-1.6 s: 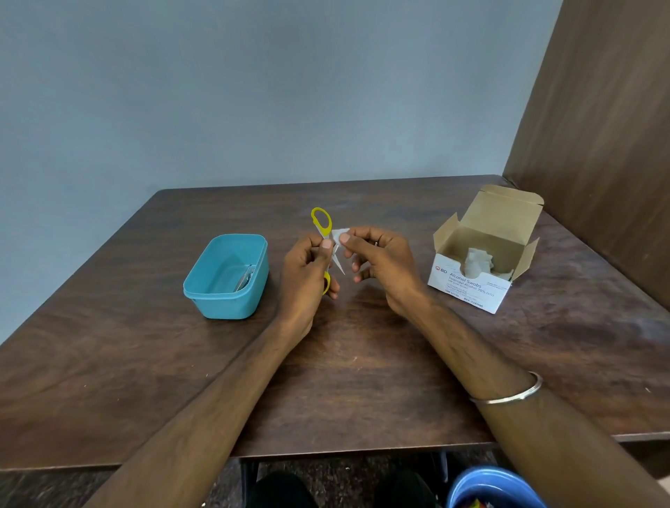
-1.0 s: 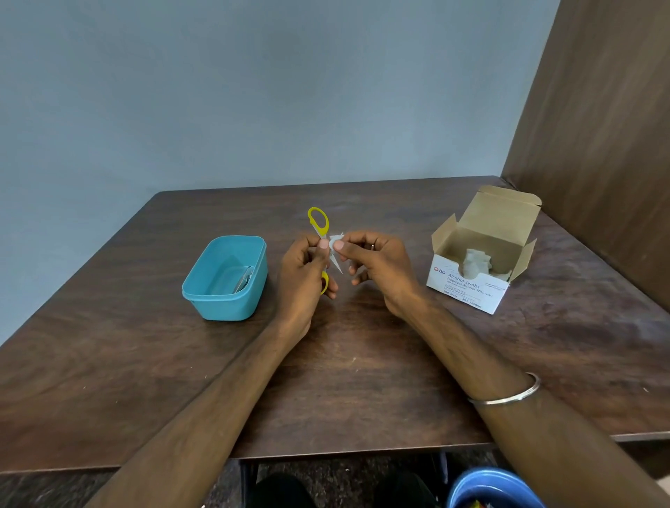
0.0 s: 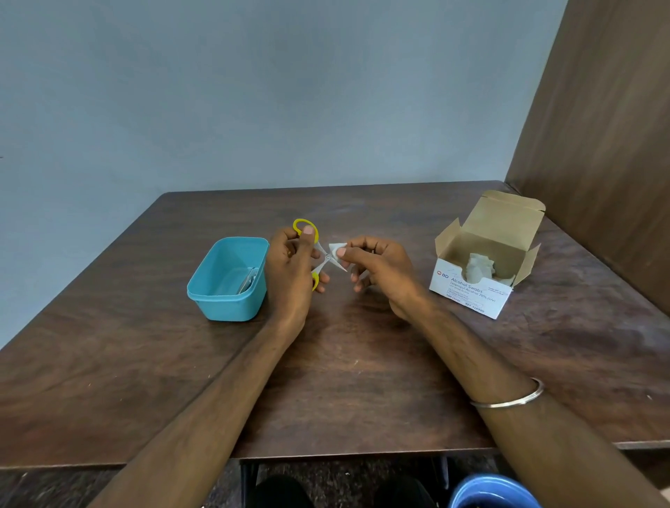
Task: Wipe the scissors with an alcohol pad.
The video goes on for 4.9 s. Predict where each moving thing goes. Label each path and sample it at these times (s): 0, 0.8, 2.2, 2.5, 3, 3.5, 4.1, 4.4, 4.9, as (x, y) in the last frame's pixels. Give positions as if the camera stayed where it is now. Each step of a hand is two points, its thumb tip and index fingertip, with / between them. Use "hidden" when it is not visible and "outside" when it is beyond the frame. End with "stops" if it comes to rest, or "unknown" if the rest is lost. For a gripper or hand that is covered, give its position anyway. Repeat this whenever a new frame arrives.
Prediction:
yellow-handled scissors: (325, 256) (330, 267) (331, 272) (333, 272) (331, 272) (310, 246) stops
white alcohol pad: (337, 250) (333, 268) (330, 269) (331, 266) (331, 266) (341, 253) (320, 257) (319, 255) (312, 262)
left hand: (309, 225)/(313, 237) (330, 232)/(328, 243) (328, 234)/(329, 245) (328, 232)/(330, 242) (327, 231)/(329, 244) (280, 223)/(294, 237) (276, 230)/(293, 243) stops
right hand: (339, 251)/(339, 255) (333, 269)/(336, 270) (331, 268)/(333, 271) (331, 265)/(331, 266) (332, 264)/(333, 266) (343, 256)/(343, 255) (320, 263)/(319, 265) (321, 257)/(318, 258) (315, 264)/(313, 263)

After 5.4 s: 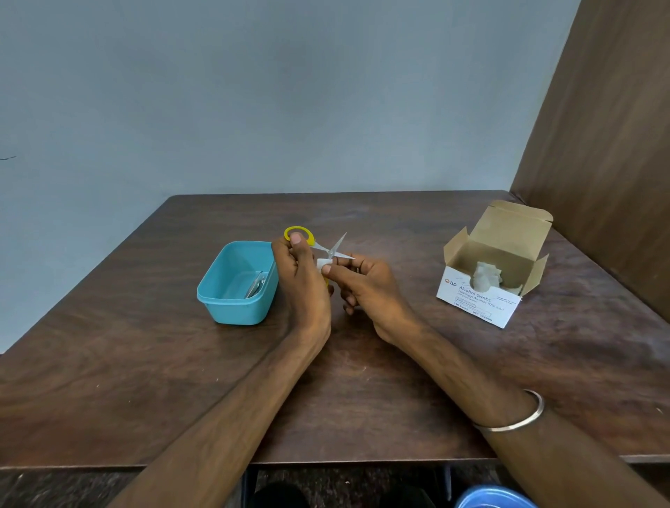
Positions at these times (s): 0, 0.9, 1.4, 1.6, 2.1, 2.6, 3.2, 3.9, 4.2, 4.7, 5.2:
yellow-handled scissors: (328, 252) (332, 250) (325, 248) (322, 250) (354, 283) (353, 284) (351, 285) (375, 263) (374, 264) (361, 267) (337, 258)
white alcohol pad: (323, 265) (329, 258) (327, 262) (345, 257) (360, 244) (360, 253) (359, 251) (376, 233) (376, 233) (358, 242) (352, 255)
left hand: (292, 234)/(307, 247) (298, 232)/(314, 241) (289, 232)/(305, 242) (291, 227)/(308, 243) (351, 242)/(351, 269) (352, 246)/(352, 266) (353, 245)/(355, 264) (367, 257)/(363, 246) (374, 278)/(378, 244) (364, 272)/(368, 257) (335, 247)/(335, 237)
right hand: (326, 266)/(321, 263) (331, 261)/(327, 257) (329, 266)/(327, 263) (346, 260)/(347, 258) (361, 249)/(352, 248) (363, 245)/(351, 247) (361, 254)/(352, 254) (379, 226)/(372, 239) (382, 225)/(371, 236) (365, 236)/(360, 252) (346, 262)/(343, 254)

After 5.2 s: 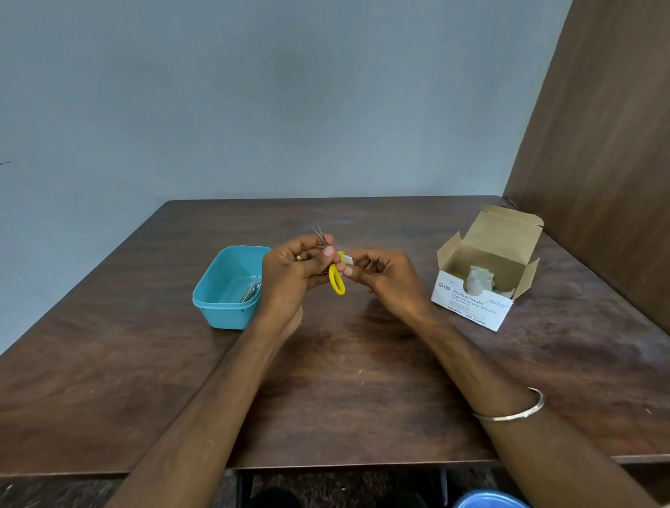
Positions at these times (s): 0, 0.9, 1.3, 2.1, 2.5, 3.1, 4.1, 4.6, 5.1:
yellow-handled scissors: (332, 262) (344, 245) (357, 261) (342, 253) (348, 258) (348, 260) (348, 269) (350, 271) (352, 258)
white alcohol pad: (348, 260) (369, 252) (378, 245) (361, 245) (365, 247) (367, 245) (376, 279) (373, 262) (371, 245)
left hand: (330, 252)/(330, 241) (331, 243)/(331, 243) (354, 269)/(352, 277) (346, 258)/(347, 266) (352, 263)/(351, 273) (345, 272)/(352, 275) (329, 265)/(334, 260) (340, 265)/(341, 261) (347, 267)/(347, 279)
right hand: (342, 267)/(338, 259) (372, 236)/(366, 254) (385, 225)/(370, 249) (360, 246)/(360, 246) (358, 249)/(360, 245) (363, 247)/(358, 252) (361, 274)/(351, 278) (359, 277)/(349, 279) (362, 251)/(359, 250)

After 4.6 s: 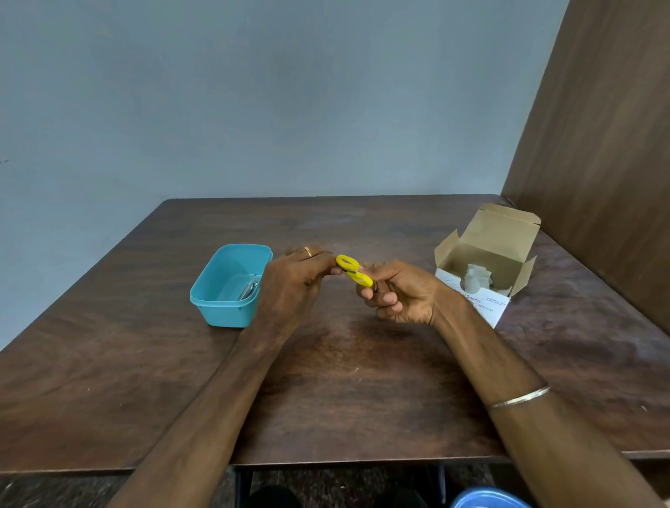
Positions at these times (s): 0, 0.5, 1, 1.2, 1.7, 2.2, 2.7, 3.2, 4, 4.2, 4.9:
yellow-handled scissors: (348, 269) (349, 256) (354, 263) (348, 259) (346, 257) (341, 254) (337, 240) (333, 257) (343, 251) (350, 253) (353, 261)
white alcohol pad: (370, 260) (368, 243) (359, 238) (351, 235) (339, 244) (346, 252) (354, 250) (356, 258) (367, 233) (370, 231) (360, 236)
left hand: (337, 263)/(338, 259) (344, 265)/(345, 277) (346, 273)/(351, 281) (341, 272)/(349, 277) (346, 269)/(352, 273) (343, 269)/(355, 266) (319, 234)/(325, 252) (328, 245)/(317, 231) (331, 246)/(322, 240) (338, 252)/(337, 246) (349, 268)/(350, 262)
right hand: (356, 275)/(347, 277) (359, 249)/(357, 248) (357, 244)/(351, 246) (357, 250)/(347, 244) (353, 253)/(337, 242) (346, 260)/(341, 245) (351, 250)/(349, 250) (353, 244)/(363, 269) (364, 232)/(345, 237) (372, 230)/(353, 236) (358, 238)/(346, 244)

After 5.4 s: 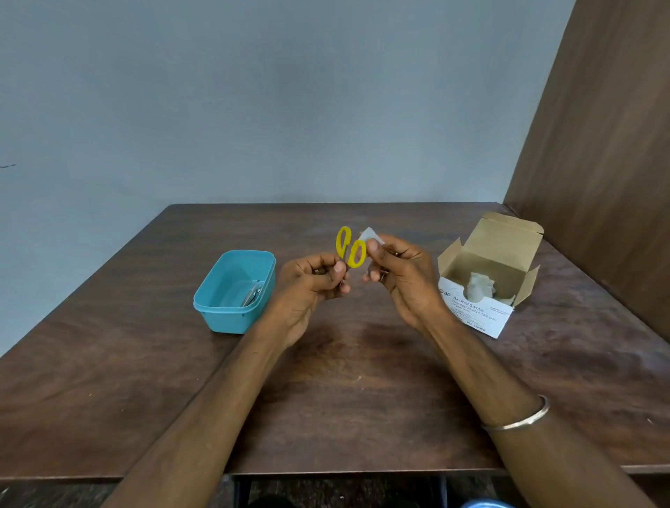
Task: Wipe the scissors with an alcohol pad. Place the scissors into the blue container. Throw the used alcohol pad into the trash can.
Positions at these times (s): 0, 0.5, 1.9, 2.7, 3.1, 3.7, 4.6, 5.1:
yellow-handled scissors: (347, 260) (347, 266) (341, 265) (276, 230) (250, 276) (265, 288) (298, 316) hidden
white alcohol pad: (370, 237) (358, 259) (365, 249) (359, 253) (348, 270) (349, 262) outside outside
left hand: (344, 269)/(350, 265) (349, 281)/(358, 278) (336, 265)/(344, 263) (278, 240)/(281, 239) (243, 291)/(238, 283) (278, 251)/(270, 242) (590, 437)/(579, 430) (584, 432)/(575, 429)
right hand: (369, 245)/(361, 242) (355, 262)/(363, 259) (365, 253)/(366, 244) (361, 253)/(361, 249) (347, 269)/(346, 265) (349, 259)/(346, 255) outside/(656, 504) outside

